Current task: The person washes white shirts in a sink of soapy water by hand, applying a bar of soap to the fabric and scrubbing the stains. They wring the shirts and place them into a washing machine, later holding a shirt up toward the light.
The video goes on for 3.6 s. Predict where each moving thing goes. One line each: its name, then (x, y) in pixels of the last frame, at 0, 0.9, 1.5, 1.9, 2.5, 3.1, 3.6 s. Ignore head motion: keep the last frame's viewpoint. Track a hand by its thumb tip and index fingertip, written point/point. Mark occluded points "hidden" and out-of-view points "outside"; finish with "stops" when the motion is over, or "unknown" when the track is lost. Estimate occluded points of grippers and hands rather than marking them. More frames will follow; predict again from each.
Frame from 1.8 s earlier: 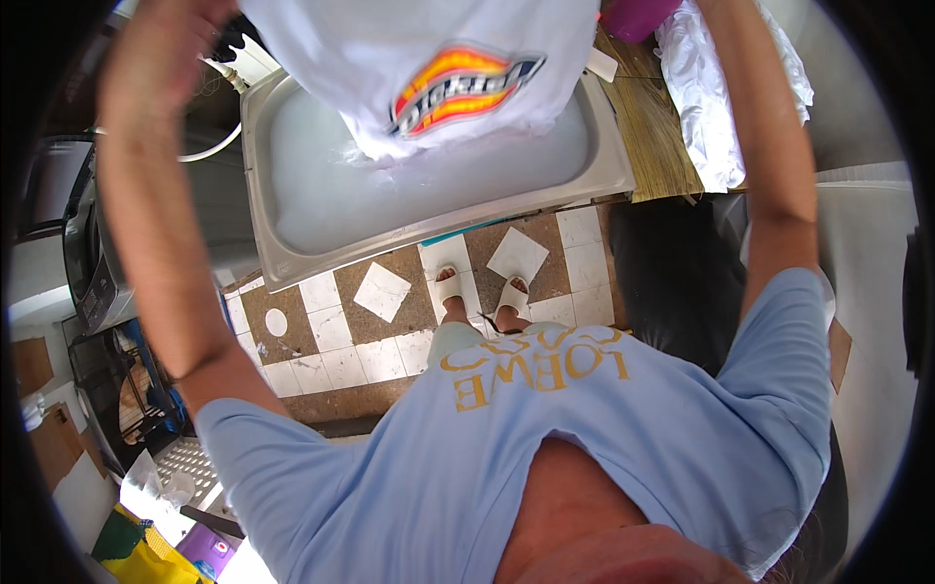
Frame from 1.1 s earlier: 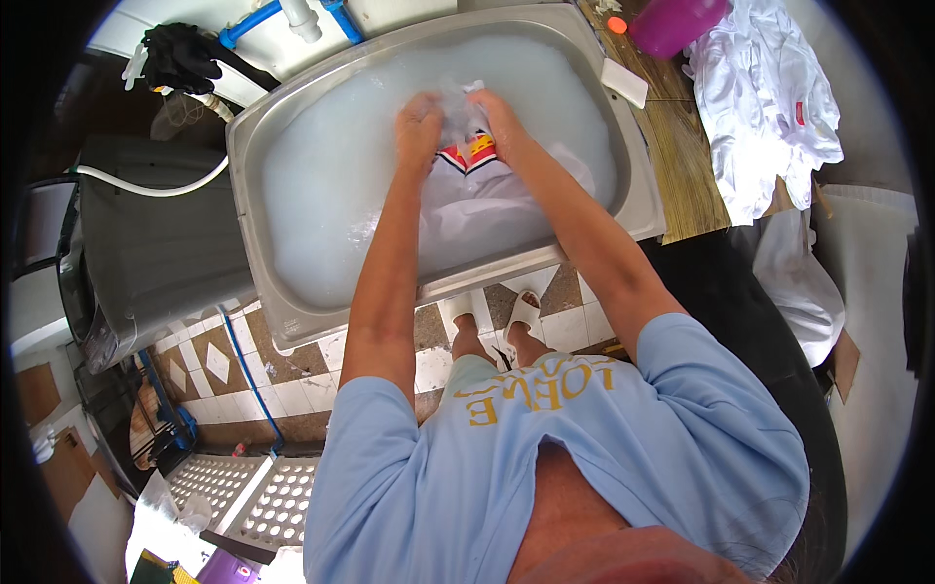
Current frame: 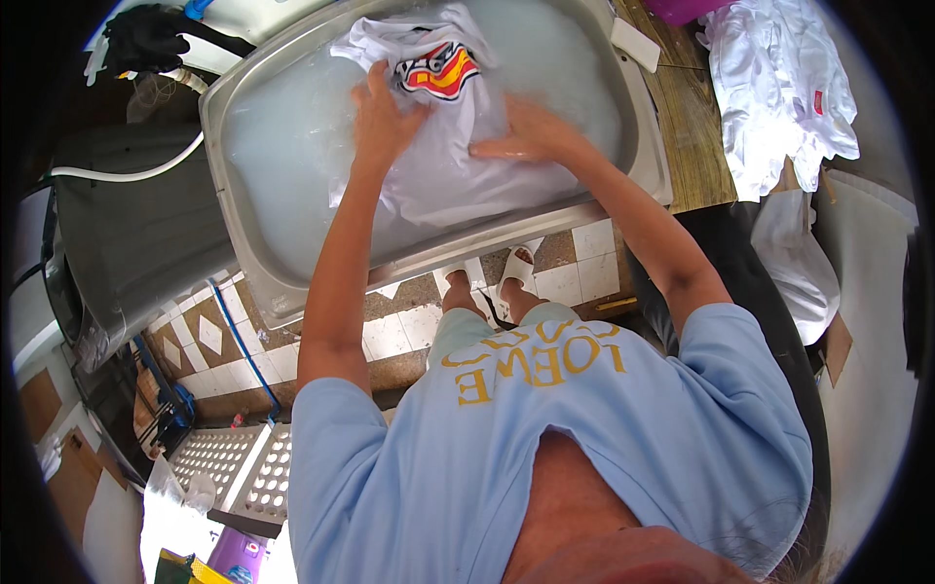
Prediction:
white shirt with large Dickies logo: (446, 128) (444, 107) (463, 92) (447, 73) (484, 49) (465, 76) (448, 104)
left hand: (429, 100)/(384, 61) (479, 59)/(456, 55) (432, 82)/(383, 54) (427, 70)/(421, 61) (485, 69)/(474, 70) (456, 86)/(446, 85) (396, 57)/(376, 51)
right hand: (486, 139)/(502, 100) (475, 55)/(440, 60) (493, 109)/(534, 80) (471, 72)/(450, 78) (463, 72)/(449, 78) (496, 78)/(503, 77) (493, 36)/(500, 29)

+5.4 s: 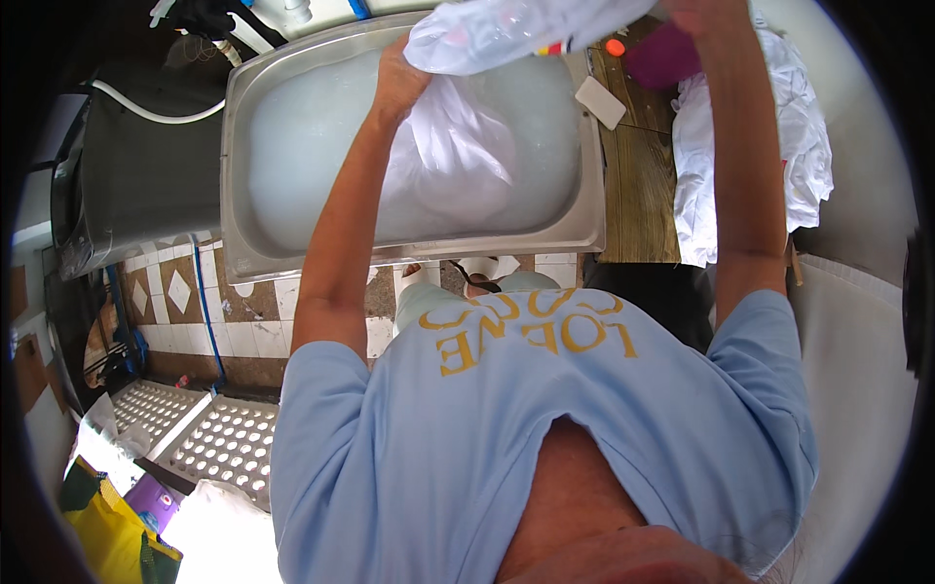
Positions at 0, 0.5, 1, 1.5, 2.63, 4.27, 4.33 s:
white shirt with large Dickies logo: (467, 73) (418, 105) (477, 35) (461, 99) (443, 126) (122, 382) (116, 378)
left hand: (453, 50)/(444, 36) (459, 50)/outside (449, 58)/(416, 25) (464, 108)/(417, 59) (510, 148)/(514, 139) (144, 385)/(146, 378) (135, 373)/(136, 365)
right hand: outside (435, 26)/(464, 2) outside (534, 72)/(479, 58) (431, 121)/(423, 121) (94, 368)/(96, 370) (92, 366)/(94, 367)

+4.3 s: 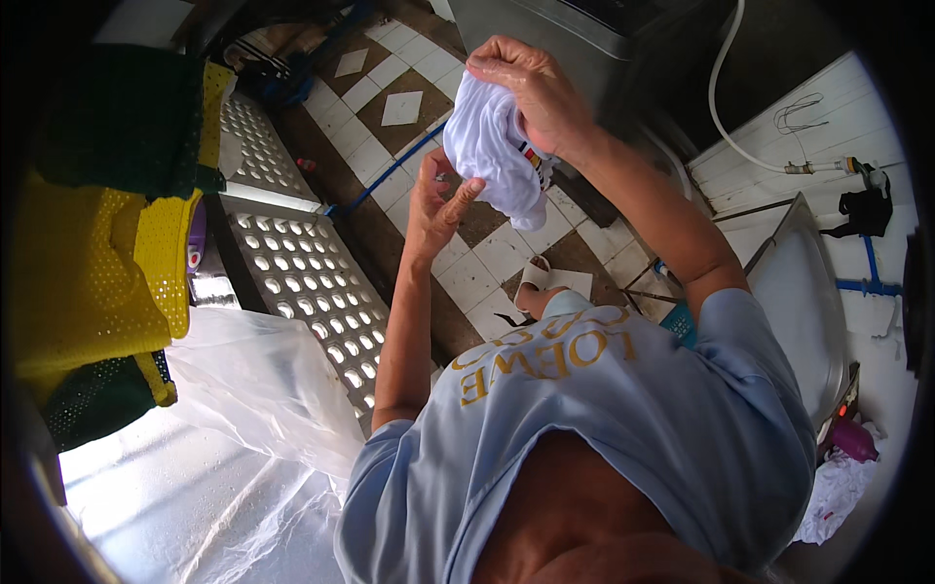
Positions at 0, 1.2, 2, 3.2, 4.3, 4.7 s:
white shirt with large Dickies logo: (494, 146) (303, 53) (295, 32) outside hidden hidden
left hand: (471, 168)/(465, 157) (247, 104)/(250, 104) (221, 48)/(224, 55) outside (745, 269)/(744, 271) (795, 339)/(793, 340)
right hand: (475, 68)/(471, 72) outside outside outside (581, 413)/(581, 410) (638, 453)/(638, 448)

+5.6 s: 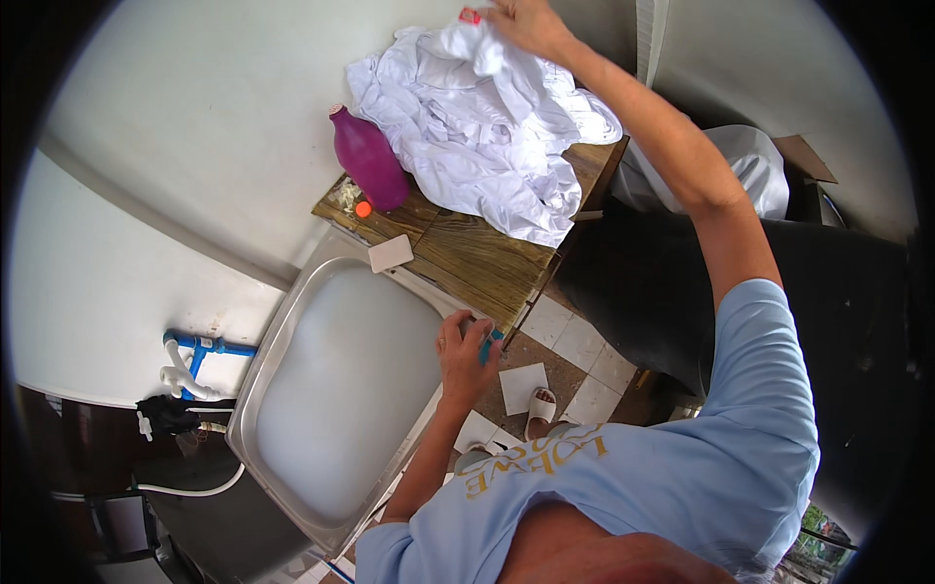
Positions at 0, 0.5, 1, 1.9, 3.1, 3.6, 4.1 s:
white Dickies shirt with red label: (482, 95) (564, 138) (735, 286) (638, 499) (696, 464) (725, 464) (714, 446)
left hand: (496, 345)/(486, 325) (494, 335)/(484, 315) (500, 294)/(489, 265) (670, 360)/(669, 358) (684, 367)/(676, 336) (747, 310)/(757, 292) (788, 289)/(778, 264)

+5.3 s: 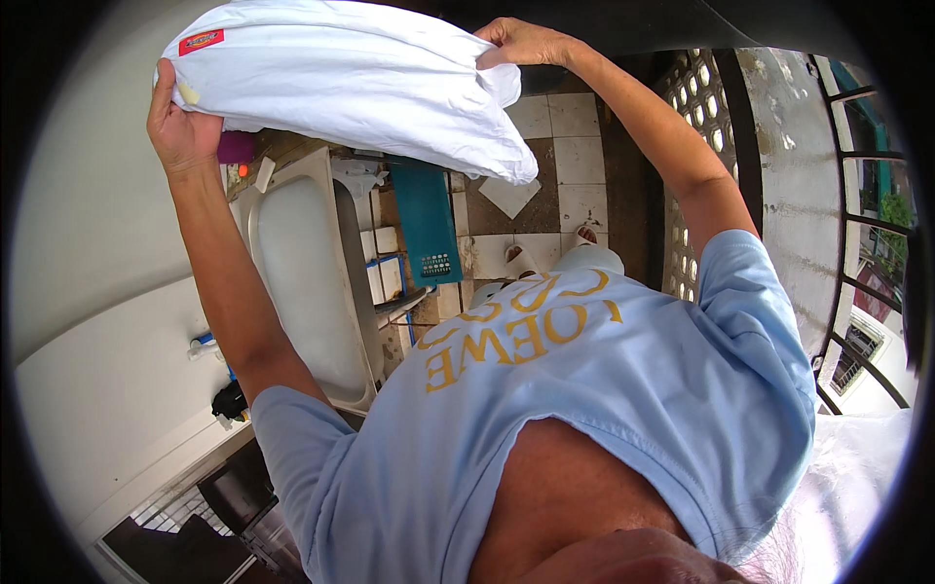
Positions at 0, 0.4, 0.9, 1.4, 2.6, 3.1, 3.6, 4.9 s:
white Dickies shirt with red label: (358, 85) (348, 111) (346, 147) (493, 239) hidden hidden (230, 49) (221, 29)
left hand: (160, 64)/(187, 39) (147, 118)/(167, 92) (148, 125)/(157, 107) (379, 211)/(388, 208) unknown
right hand: (480, 69)/(463, 57) (474, 64)/(455, 42) outside (632, 194)/(629, 186) unknown

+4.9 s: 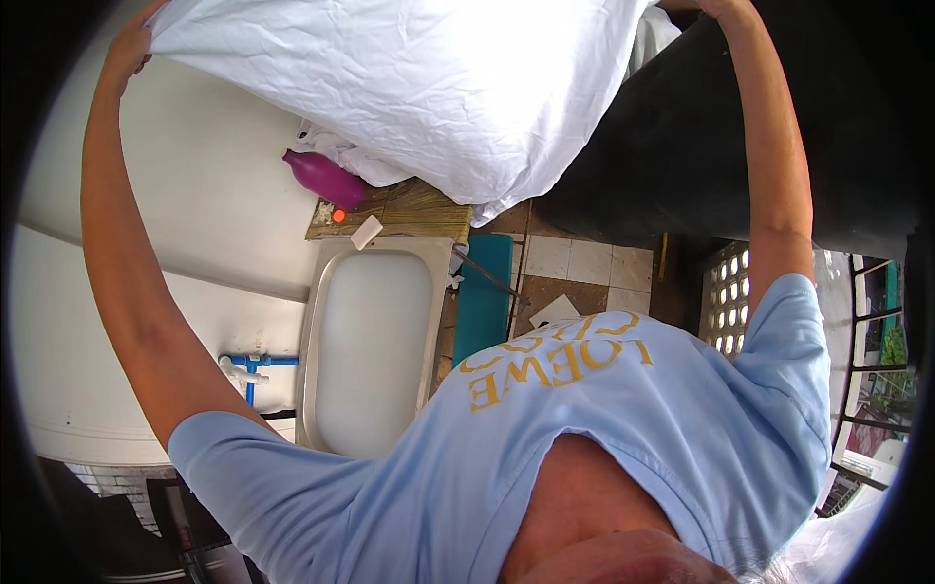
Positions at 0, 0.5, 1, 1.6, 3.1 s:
white Dickies shirt with red label: (438, 80) (482, 54) (481, 90) (497, 68) (461, 92)
left hand: (144, 34)/(169, 3) (185, 54)/(216, 9) (187, 30)/(205, 2) (235, 39)/(272, 24) (179, 137)/(191, 128)

